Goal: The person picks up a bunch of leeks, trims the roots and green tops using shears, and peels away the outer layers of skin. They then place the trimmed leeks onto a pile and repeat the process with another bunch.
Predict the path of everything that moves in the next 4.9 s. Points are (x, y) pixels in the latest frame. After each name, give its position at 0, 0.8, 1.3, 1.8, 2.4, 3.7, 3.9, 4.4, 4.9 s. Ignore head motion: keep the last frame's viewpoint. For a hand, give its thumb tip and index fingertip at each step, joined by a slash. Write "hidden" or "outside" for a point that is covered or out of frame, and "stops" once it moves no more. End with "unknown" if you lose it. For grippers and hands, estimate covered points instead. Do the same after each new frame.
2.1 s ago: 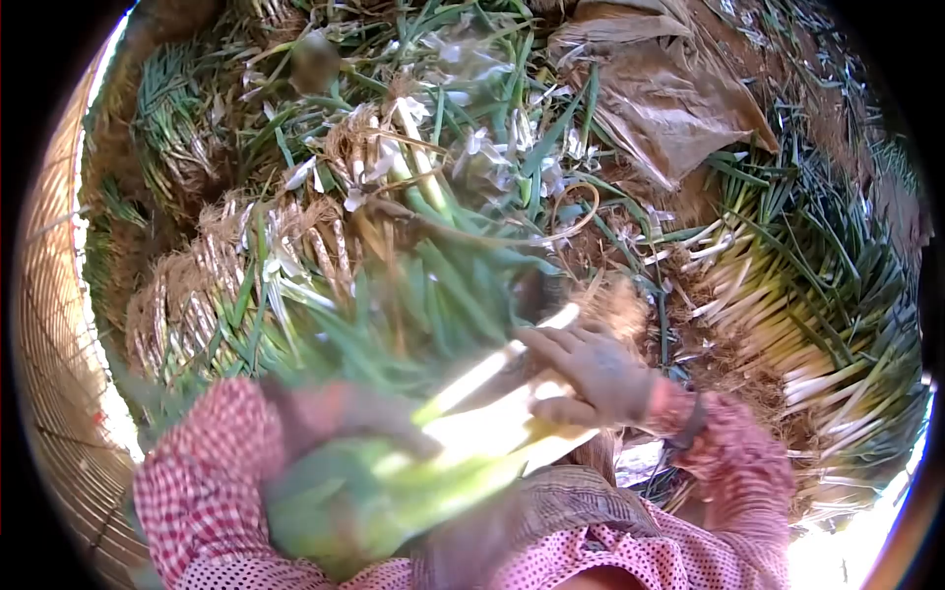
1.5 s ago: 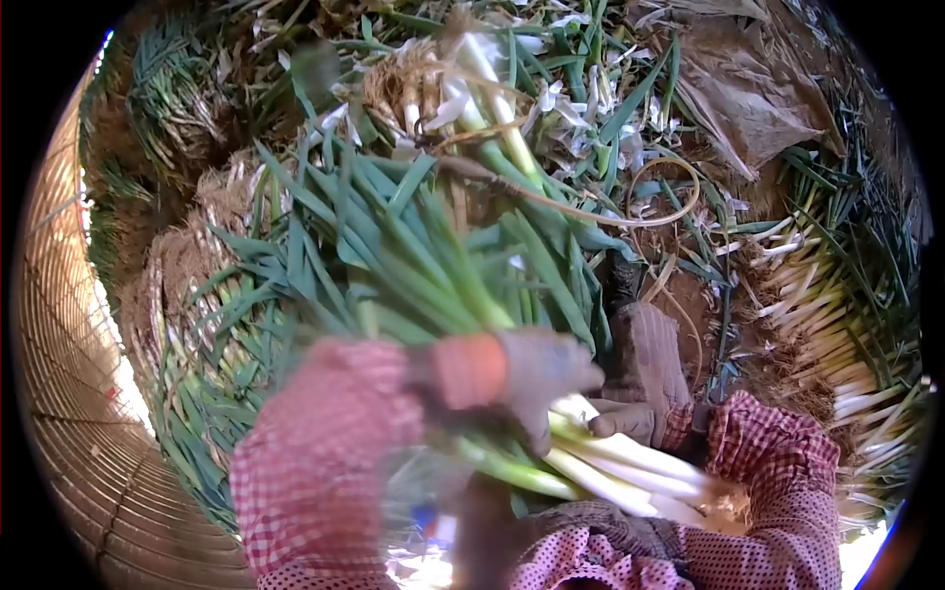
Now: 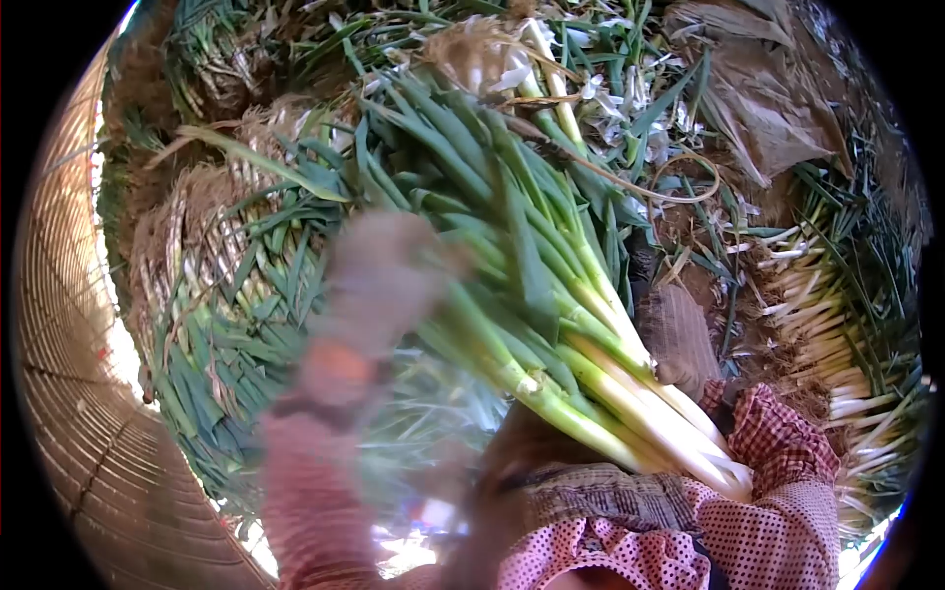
bunch of peeled leeks: (554, 324) (544, 298) (553, 291) (472, 300) (446, 281) (809, 160) (809, 173) stops
bunch of unpeeled leeks: (524, 118) (524, 118) (524, 118) (524, 118) (524, 118) (524, 118) (524, 118) (524, 118) (550, 136)
left hand: (430, 242)/(402, 232) (320, 269)/(314, 260) (346, 267)/(320, 259) (424, 364)/(400, 341) (525, 272)/(497, 244) (887, 218)/(878, 202) (807, 249)/(800, 240) (655, 320)/(646, 319) (670, 241)/(671, 244)
right hand: (654, 382)/(605, 349) (652, 389)/(612, 344) (650, 388)/(614, 337) (615, 580)/(517, 355) (558, 468)/(552, 351) (882, 239)/(880, 232) (832, 256)/(829, 256) (719, 253)/(723, 247) (684, 191)/(682, 178)

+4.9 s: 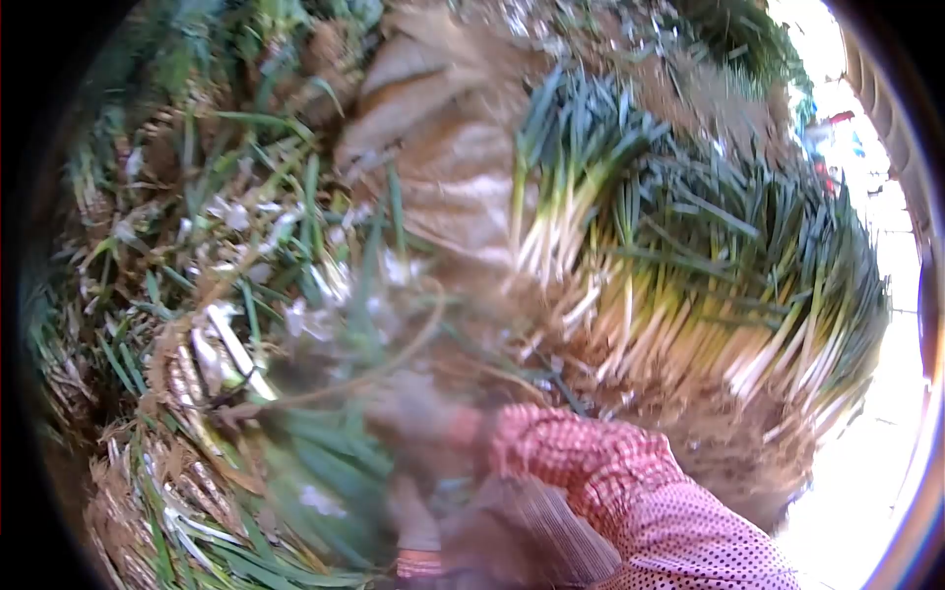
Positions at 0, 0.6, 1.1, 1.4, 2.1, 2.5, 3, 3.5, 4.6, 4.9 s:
shears with loop: (266, 406) (251, 401) (240, 397) (212, 449) (330, 584) (355, 575) (314, 558) (331, 548) (280, 564) (283, 578)
bunch of unpeeled leeks: (258, 428) (243, 454) (232, 484) (195, 498) stops
loose leek leaves and skins: hidden (177, 552) (177, 552) (177, 552) (188, 526) (106, 484) hidden hidden hidden hidden
handful of leeks: hidden hidden (233, 519) (235, 525) (244, 527) (243, 532) (241, 537) (216, 558) (203, 526) (196, 536)
left hand: (398, 470)/(408, 463) (363, 527)/(365, 515) (359, 581)/(360, 575) (248, 546)/(217, 543) (222, 527)/(195, 531) (139, 506)/(149, 509) (273, 538)/(243, 552) (240, 562)/(222, 550) (229, 514)/(220, 516) (230, 588)/outside
right hand: (373, 424)/(367, 407) (335, 430)/(314, 391) (248, 431)/(245, 389) (236, 498)/(223, 468) outside outside/(369, 576) (333, 585)/(321, 565) (357, 585)/(342, 553) outside/(258, 547) outside/(251, 565)

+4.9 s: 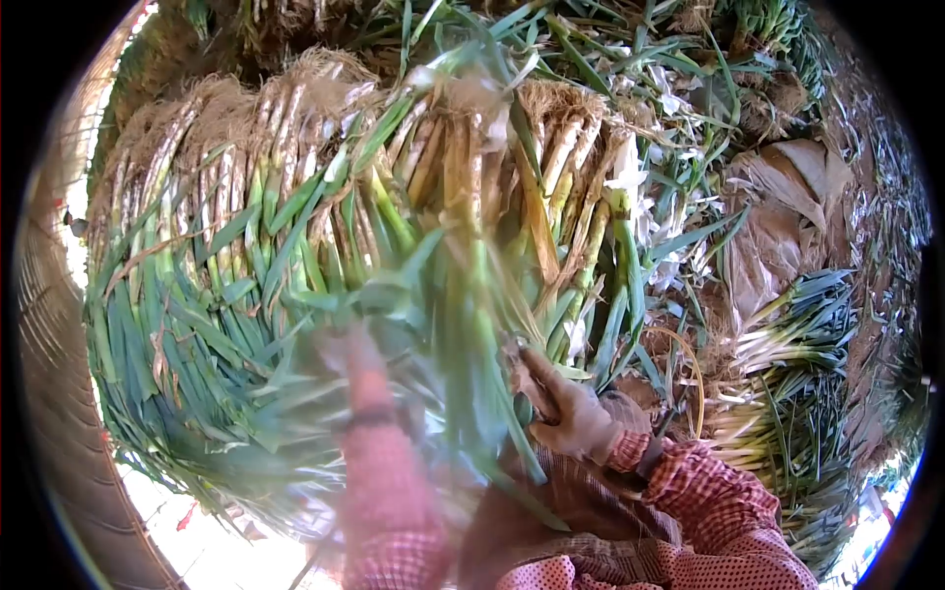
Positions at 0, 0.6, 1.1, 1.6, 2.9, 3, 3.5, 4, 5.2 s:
shears with loop: (524, 376) (523, 322) (528, 272) (518, 344) (531, 379) (531, 355) (528, 322) (489, 253) (486, 251)
handful of leeks: (465, 251) (474, 256) (475, 262) (470, 281) (464, 267) (470, 268) (492, 283) (463, 261) (449, 276)
left hand: (351, 306)/(341, 305) (489, 280)/(461, 270) (492, 310)/(469, 287) (499, 313)/(473, 293) (489, 299)/(465, 295) (497, 301)/(471, 293) (512, 335)/(497, 320) (460, 282)/(437, 269) (464, 325)/(447, 301)
right hand: (543, 418)/(532, 345) (537, 371)/(531, 298) (520, 306)/(526, 235) (534, 378)/(519, 311) (534, 417)/(531, 339) (532, 393)/(532, 317) (529, 346)/(518, 277) (485, 278)/(477, 224) (490, 287)/(483, 219)

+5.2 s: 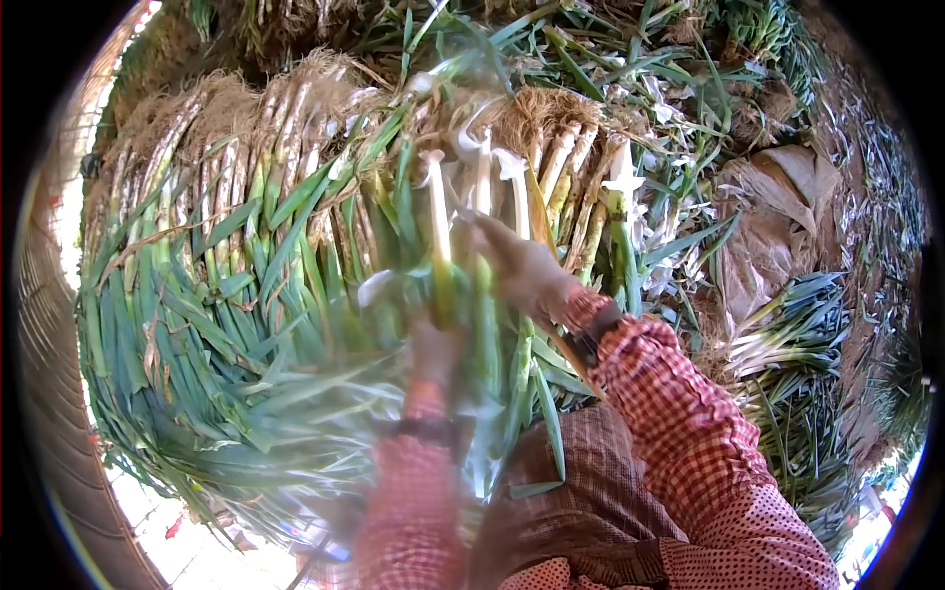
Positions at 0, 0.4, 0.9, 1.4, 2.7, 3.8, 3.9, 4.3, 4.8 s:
shears with loop: (487, 248) (523, 247) (569, 302) (574, 314) (478, 301) (513, 319) (523, 349) (500, 237) (461, 338)
handful of leeks: (450, 273) (488, 274) (518, 281) (539, 290) stops
single leek: hidden hidden hidden hidden (439, 245) (470, 236) (472, 233) (472, 230) (461, 193)
left hand: (464, 323)/(446, 299) (511, 296)/(480, 276) (532, 323)/(509, 302) (511, 239)/(465, 212) (472, 275)/(459, 278) (482, 266)/(451, 253) (479, 261)/(440, 239) (492, 258)/(459, 240) (390, 294)/(367, 290)
right hand: (491, 283)/(485, 216) (522, 284)/(520, 216) (575, 340)/(575, 262) (585, 342)/(577, 279) (492, 331)/(473, 265) (519, 359)/(509, 288) (535, 382)/(522, 307) (496, 279)/(498, 206) (473, 369)/(449, 302)

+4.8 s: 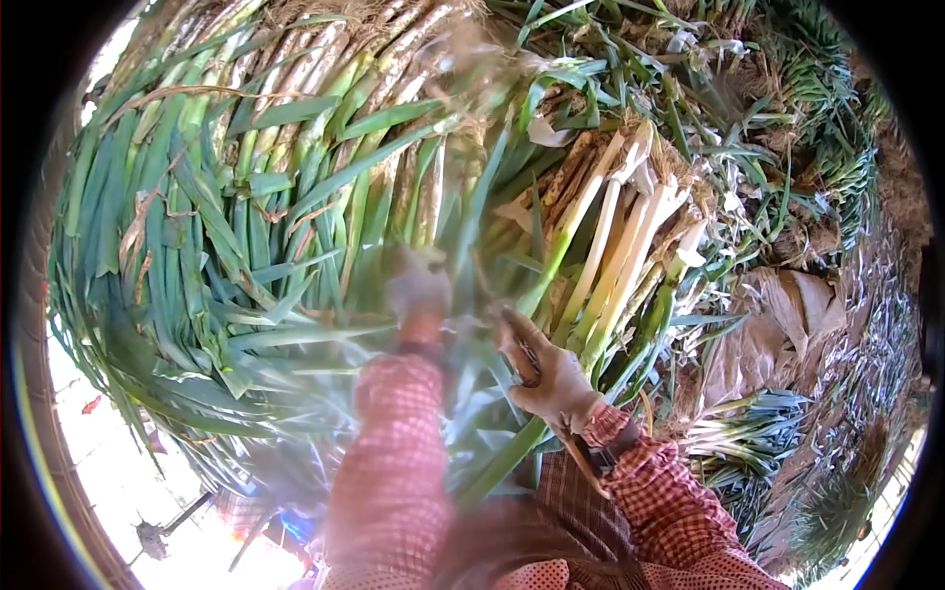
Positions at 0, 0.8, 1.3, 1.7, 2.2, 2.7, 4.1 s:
shears with loop: (515, 350) (571, 398) (571, 423) (553, 423) (530, 462) (542, 381) (488, 452)
few thin leeks: (421, 258) (474, 376) (489, 319) (480, 330) (466, 326) (466, 314) (418, 330)
left hand: (431, 264)/(408, 249) (506, 403)/(496, 379) (527, 327)/(524, 315) (501, 364)/(497, 343) (456, 349)/(453, 348) (449, 337)/(453, 344) (412, 366)/(407, 336)
right hand: (517, 385)/(515, 308) (569, 442)/(585, 363) (575, 470)/(587, 389) (558, 462)/(563, 388) (542, 499)/(537, 426) (541, 415)/(552, 341) (500, 490)/(487, 419)

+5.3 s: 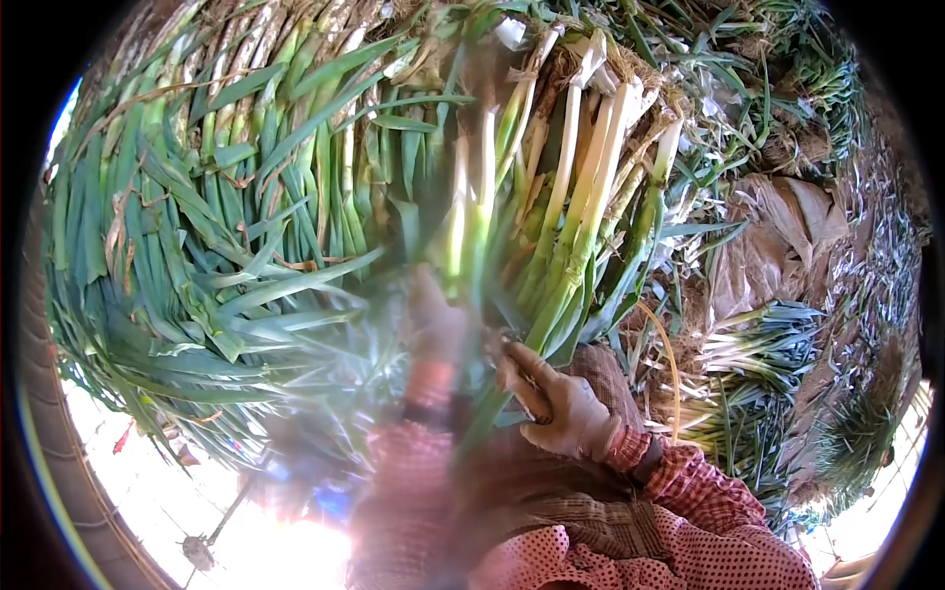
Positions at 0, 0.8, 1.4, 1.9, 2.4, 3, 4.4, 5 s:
shears with loop: (520, 383) (517, 251) (512, 184) (551, 225) (529, 126) (541, 141) (550, 272) (537, 243)
single leek: (511, 118) (511, 118) (511, 118) (511, 118) (511, 118) (511, 118) hidden (491, 139)
few thin leeks: (461, 251) (433, 243) (475, 218) (421, 211) (472, 150) (466, 117) hidden (410, 205)
left hand: (457, 291)/(426, 264) (415, 308)/(412, 277) (498, 253)/(473, 232) (385, 263)/(371, 241) (505, 146)/(499, 121) (507, 105)/(479, 108) outside (477, 206)/(479, 188)
right hand: (532, 420)/(520, 339) (518, 282)/(518, 204) (502, 213)/(503, 146) (558, 265)/(553, 183) (519, 144)/(529, 93) (549, 184)/(541, 136) (538, 290)/(510, 227) (545, 283)/(539, 203)

